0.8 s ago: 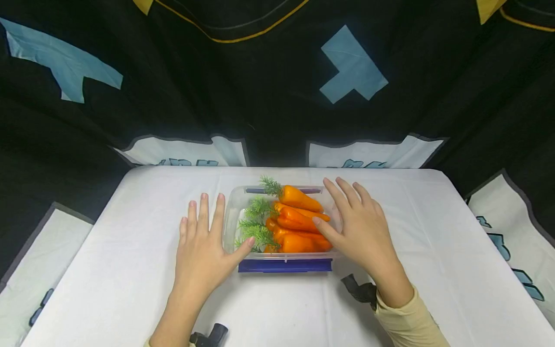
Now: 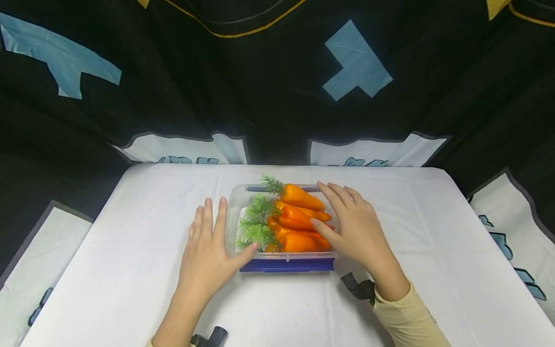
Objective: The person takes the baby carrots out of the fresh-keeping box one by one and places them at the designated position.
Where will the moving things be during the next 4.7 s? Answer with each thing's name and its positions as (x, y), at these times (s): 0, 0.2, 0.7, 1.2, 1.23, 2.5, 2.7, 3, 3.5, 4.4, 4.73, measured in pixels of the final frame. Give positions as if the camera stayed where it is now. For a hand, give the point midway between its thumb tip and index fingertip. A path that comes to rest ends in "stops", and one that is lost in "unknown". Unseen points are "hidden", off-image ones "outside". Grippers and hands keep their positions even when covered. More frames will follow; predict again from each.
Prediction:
orange toy carrot with green top: (301, 216) (301, 216) (301, 216) (301, 216) (301, 216) (297, 212) (300, 208) (306, 206) (316, 203) (354, 182) (370, 189)
left hand: (234, 221) (235, 225) (237, 230) (236, 233) stops
right hand: (307, 202) (303, 205) (288, 213) (281, 215) (281, 216) (289, 215) (290, 213) (293, 206) (299, 199) (342, 178) (356, 184)

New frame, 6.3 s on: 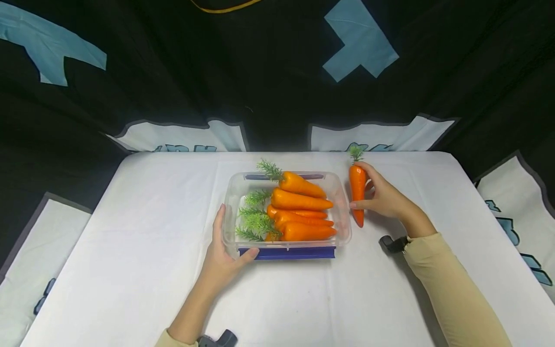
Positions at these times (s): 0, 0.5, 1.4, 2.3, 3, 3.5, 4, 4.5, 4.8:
right hand: (343, 184) (342, 183) (341, 182) (338, 171) (290, 186) (286, 191) (286, 188) (285, 188) (284, 193)

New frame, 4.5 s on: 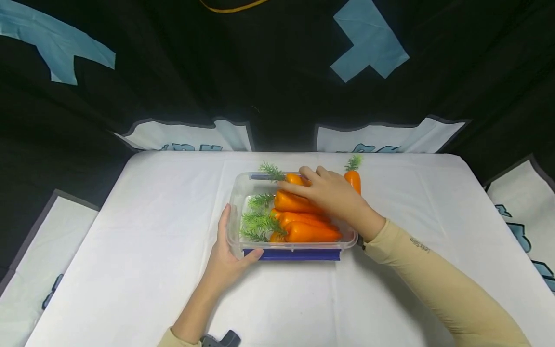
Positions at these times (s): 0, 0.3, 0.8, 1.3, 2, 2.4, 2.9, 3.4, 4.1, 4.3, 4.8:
orange toy carrot with green top: (300, 184) (299, 185) (302, 181) (310, 175) (344, 169) (384, 171) (392, 191) (387, 194) stops
right hand: (291, 189) (290, 194) (292, 190) (296, 181) (332, 165) (370, 166) (376, 184) (372, 186) stops

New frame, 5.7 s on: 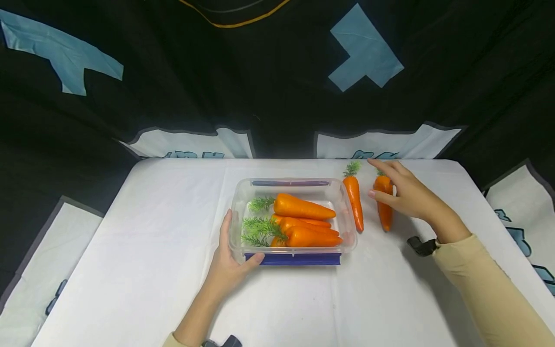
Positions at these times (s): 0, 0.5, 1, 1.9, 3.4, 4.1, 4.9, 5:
orange toy carrot with green top: (311, 238) (311, 238) (311, 238) (311, 238) (303, 238) (303, 225) (314, 216) (315, 215)
right hand: (358, 178) (316, 213) (300, 233) (294, 240) (289, 237) (287, 228) (296, 218) (297, 216)

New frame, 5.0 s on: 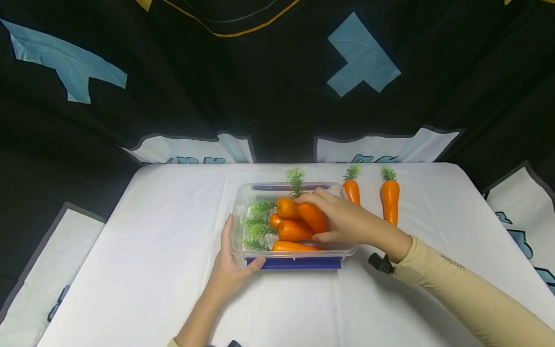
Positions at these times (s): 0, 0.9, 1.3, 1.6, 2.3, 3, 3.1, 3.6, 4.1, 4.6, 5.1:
orange toy carrot with green top: (315, 218) (368, 192) (405, 201) (420, 204) (417, 205) (411, 204) (410, 204) (408, 208) stops
right hand: (297, 219) (352, 189) (388, 194) (402, 197) (401, 194) (394, 193) (394, 193) (392, 196) (393, 190) (354, 183) (305, 215)

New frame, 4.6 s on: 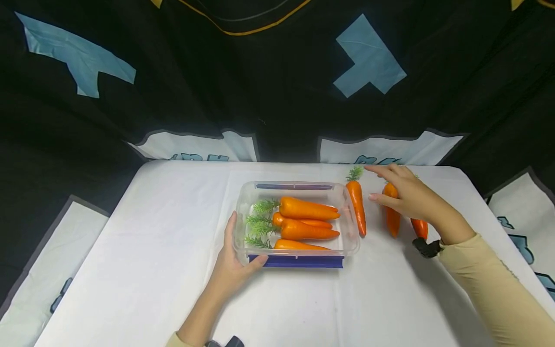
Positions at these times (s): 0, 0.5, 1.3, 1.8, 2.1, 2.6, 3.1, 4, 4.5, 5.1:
orange toy carrot with green top: (306, 230) (306, 230) (306, 230) (300, 230) (299, 229) (298, 229) (302, 224) (346, 188) (382, 190) (378, 204)
right hand: (358, 184) (308, 214) (292, 234) (290, 231) (287, 231) (286, 231) (287, 227) (336, 189) (369, 187) (365, 198)

